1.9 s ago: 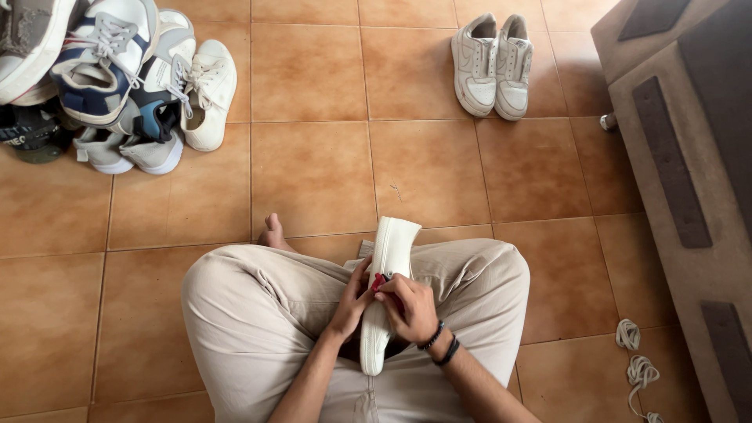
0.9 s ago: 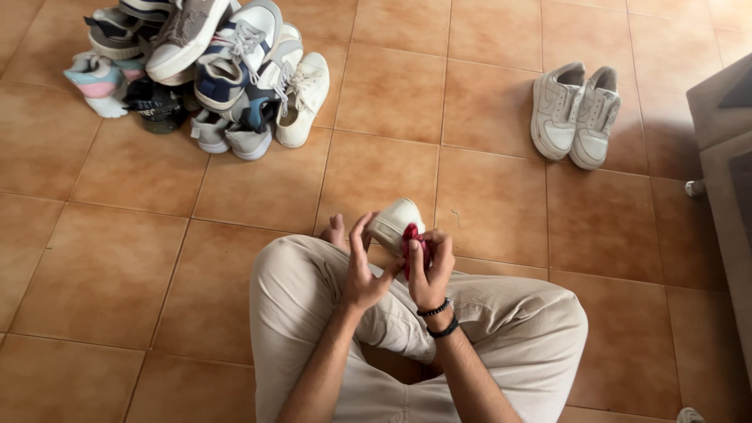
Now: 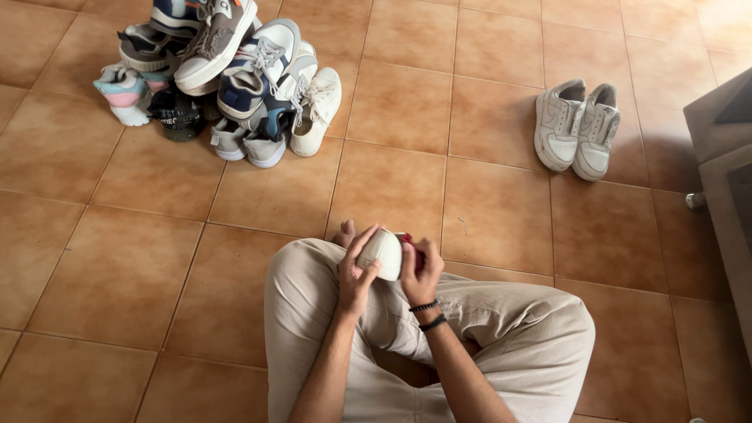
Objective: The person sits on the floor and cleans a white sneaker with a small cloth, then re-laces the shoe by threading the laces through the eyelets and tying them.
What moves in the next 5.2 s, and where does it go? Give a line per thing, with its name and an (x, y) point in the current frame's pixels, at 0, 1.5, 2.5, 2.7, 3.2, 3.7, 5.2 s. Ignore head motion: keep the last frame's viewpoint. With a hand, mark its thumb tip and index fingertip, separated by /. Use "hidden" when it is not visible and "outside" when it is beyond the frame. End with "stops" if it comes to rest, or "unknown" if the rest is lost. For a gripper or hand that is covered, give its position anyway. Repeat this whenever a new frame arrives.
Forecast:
unlaced white sneaker: (383, 254) (429, 281) (440, 251) (428, 255) (413, 260) (410, 267) (386, 268)
small red cloth: (410, 246) (446, 255) (444, 271) (463, 258) (431, 240) (444, 248) (417, 287)
left hand: (380, 260)/(377, 227) (422, 267)/(418, 271) (424, 243)/(428, 268) (445, 255)/(444, 262) (408, 265)/(429, 262) (394, 274)/(413, 262) (374, 267)/(385, 260)
right hand: (407, 241)/(412, 249) (449, 249)/(450, 261) (440, 266)/(448, 271) (455, 248)/(462, 252) (426, 242)/(432, 247) (435, 252)/(439, 254) (408, 287)/(412, 284)

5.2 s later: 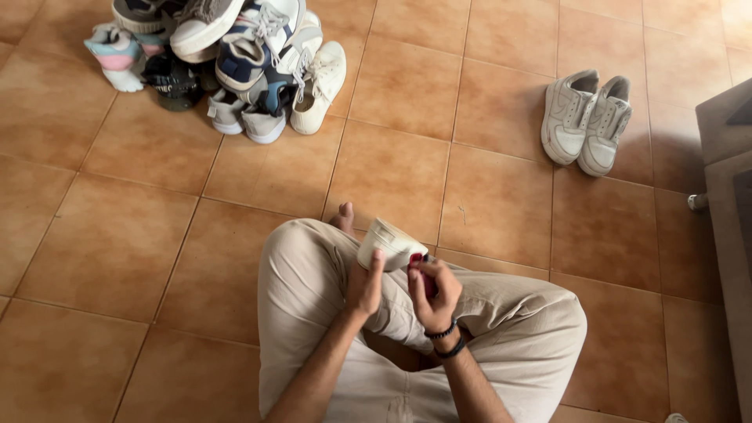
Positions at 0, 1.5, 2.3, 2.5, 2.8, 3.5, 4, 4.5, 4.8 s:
unlaced white sneaker: (390, 249) (382, 241) (384, 243) (377, 244) (382, 244) (381, 240) (383, 241) (382, 235) (389, 245)
small red cloth: (421, 270) (422, 239) (426, 224) (399, 220) (412, 230) (424, 234) (412, 234) (403, 249) (453, 229)
left hand: (378, 247)/(389, 240) (356, 252)/(374, 239) (362, 256)/(379, 243) (369, 257)/(371, 238) (384, 252)/(388, 245) (383, 246)/(394, 245) (390, 245)/(397, 236) (397, 235)/(410, 238) (385, 246)/(402, 244)
right hand: (412, 269)/(416, 266) (413, 236)/(418, 238) (422, 217)/(426, 224) (393, 222)/(397, 224) (407, 228)/(412, 230) (421, 231)/(425, 235) (408, 236)/(413, 240) (408, 240)/(410, 243) (448, 229)/(451, 231)

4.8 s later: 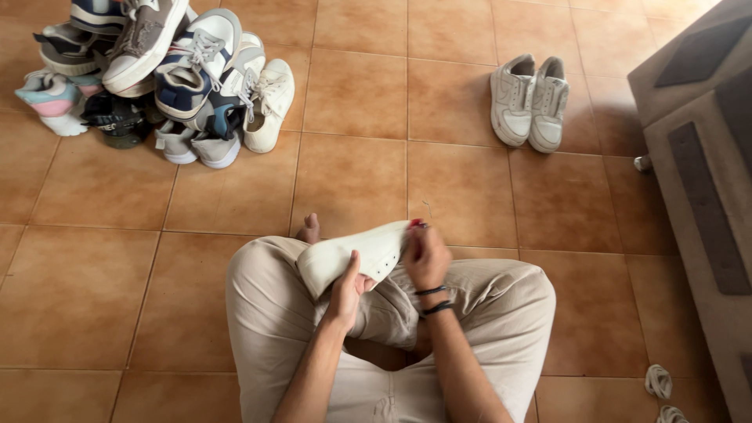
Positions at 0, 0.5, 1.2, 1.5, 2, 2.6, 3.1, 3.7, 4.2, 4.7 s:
unlaced white sneaker: (358, 255) (393, 265) (401, 286) (399, 287) (397, 295) (400, 280) (404, 280) (417, 273) (411, 282) (391, 284)
small red cloth: (417, 230) (405, 263) (473, 245) (426, 262) (421, 270) (415, 276) (441, 261) (450, 263) (492, 262) (452, 270)
left hand: (354, 257)/(372, 252) (379, 271)/(402, 265) (408, 294)/(422, 286) (425, 299)/(427, 281) (432, 311)/(426, 288) (403, 294)/(421, 280) (403, 298)/(428, 289) (393, 289)/(421, 278) (386, 278)/(412, 274) (391, 291)/(402, 285)
right hand: (413, 231)/(416, 233) (407, 272)/(407, 271) (471, 236)/(474, 243) (426, 269)/(431, 268) (431, 279)/(431, 277) (423, 290)/(424, 286) (446, 270)/(443, 273) (451, 270)/(452, 275) (497, 245)/(497, 249) (444, 270)/(451, 260)

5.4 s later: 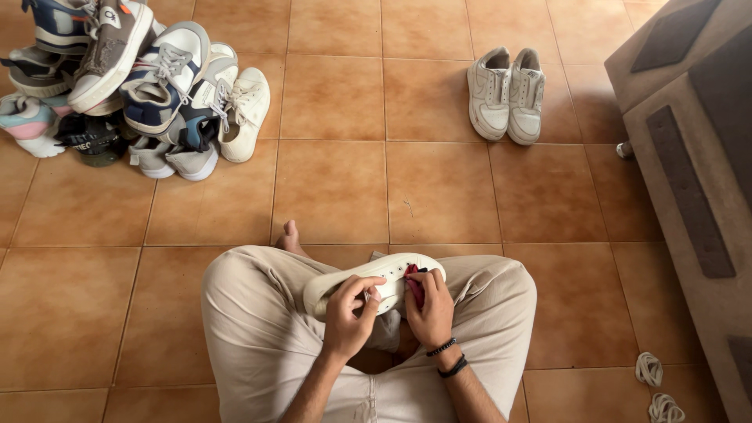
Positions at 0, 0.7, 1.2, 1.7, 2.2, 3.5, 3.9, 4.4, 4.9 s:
small red cloth: (415, 282) (408, 276) (408, 275) (423, 274) (419, 264) (378, 271) (391, 276) (397, 272) (413, 262)
left hand: (378, 293)/(383, 284) (381, 286)/(388, 272) (400, 288)/(397, 283) (403, 282)/(391, 289) (433, 293)/(411, 279) (368, 270)/(390, 293) (371, 275)/(387, 283) (375, 277)/(387, 292) (375, 273)/(390, 284)
right hand: (409, 286)/(413, 276) (408, 284)/(410, 264) (400, 285)/(407, 264) (418, 277)/(421, 266) (411, 284)/(413, 269) (381, 283)/(381, 278) (392, 280)/(390, 287) (397, 278)/(396, 282) (410, 263)/(412, 265)

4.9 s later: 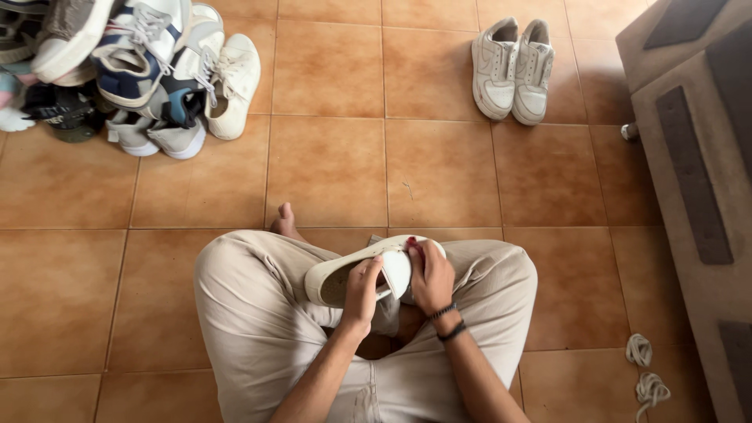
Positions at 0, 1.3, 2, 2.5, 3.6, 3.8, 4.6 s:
unlaced white sneaker: (376, 268) (376, 273) (396, 255) (348, 293) (356, 279) (360, 280) (362, 284)
small red cloth: (415, 247) (421, 266) (389, 334) (401, 280) (409, 270) (420, 277) (416, 278)
left hand: (376, 258)/(391, 268) (389, 272)/(401, 276) (348, 249)/(390, 247) (375, 275)/(397, 283) (408, 304)/(400, 286) (401, 273)/(399, 285) (379, 261)/(389, 278)
right hand: (412, 248)/(414, 250) (422, 268)/(424, 264) (404, 334)/(395, 323) (399, 286)/(398, 269) (405, 269)/(403, 263) (419, 262)/(423, 254) (413, 271)/(416, 272)

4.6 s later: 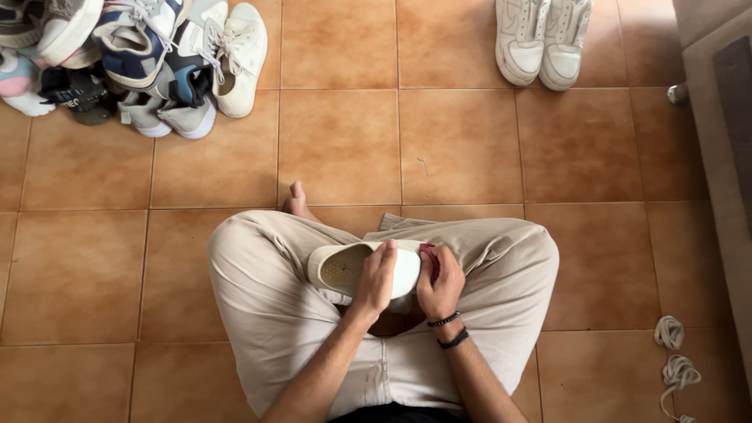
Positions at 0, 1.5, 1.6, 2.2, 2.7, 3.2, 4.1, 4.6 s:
unlaced white sneaker: (374, 264) (388, 262) (387, 263) (379, 266) (385, 267) (381, 276) (392, 271) (400, 273)
small red cloth: (429, 258) (380, 264) (386, 291) (436, 252) (434, 275) (441, 297) (420, 241) (407, 276)
left hand: (390, 240)/(402, 258) (371, 233)/(401, 241) (401, 256)/(409, 242) (393, 263)/(402, 247) (395, 267)/(400, 239) (394, 339)/(410, 281) (383, 271)/(375, 246) (389, 281)/(387, 252)
right hand: (426, 251)/(428, 252) (376, 289)/(375, 278) (393, 311)/(387, 300) (436, 260)/(435, 255) (435, 282)/(434, 277) (434, 295)/(433, 290) (421, 235)/(424, 237) (409, 278)/(405, 273)

